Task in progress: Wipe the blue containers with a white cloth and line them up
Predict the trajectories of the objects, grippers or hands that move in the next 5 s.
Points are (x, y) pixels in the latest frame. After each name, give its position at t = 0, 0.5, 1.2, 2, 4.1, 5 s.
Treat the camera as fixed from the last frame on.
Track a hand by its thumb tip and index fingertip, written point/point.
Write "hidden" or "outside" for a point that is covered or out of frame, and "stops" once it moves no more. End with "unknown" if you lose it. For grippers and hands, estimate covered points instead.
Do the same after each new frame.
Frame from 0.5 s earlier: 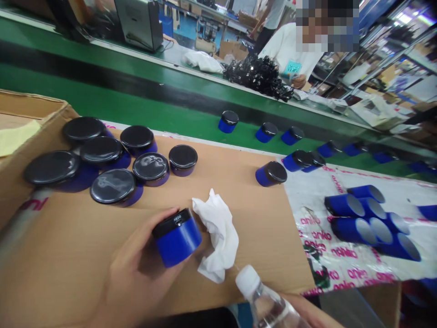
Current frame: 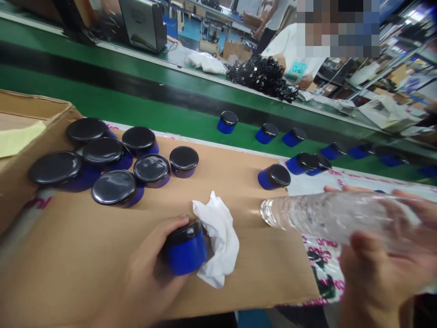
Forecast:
blue container with black lid: (185, 247) (189, 248) (193, 251) (191, 253) (193, 253) hidden
white cloth: (218, 239) (218, 239) (216, 227) (215, 227) hidden (193, 238)
left hand: (186, 252)/(187, 223) (183, 256)/(189, 223) (184, 264)/(194, 224) (181, 260)/(194, 226) (181, 263)/(195, 227) (190, 271)/(191, 237)

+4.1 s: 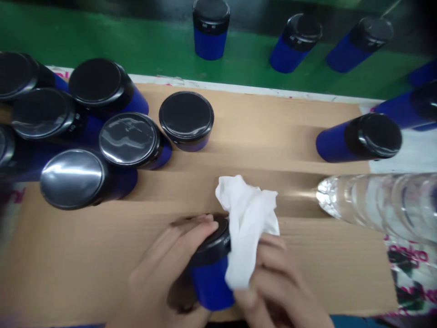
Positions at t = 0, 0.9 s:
left hand: (197, 269)/(212, 229) (207, 315)/(205, 277)

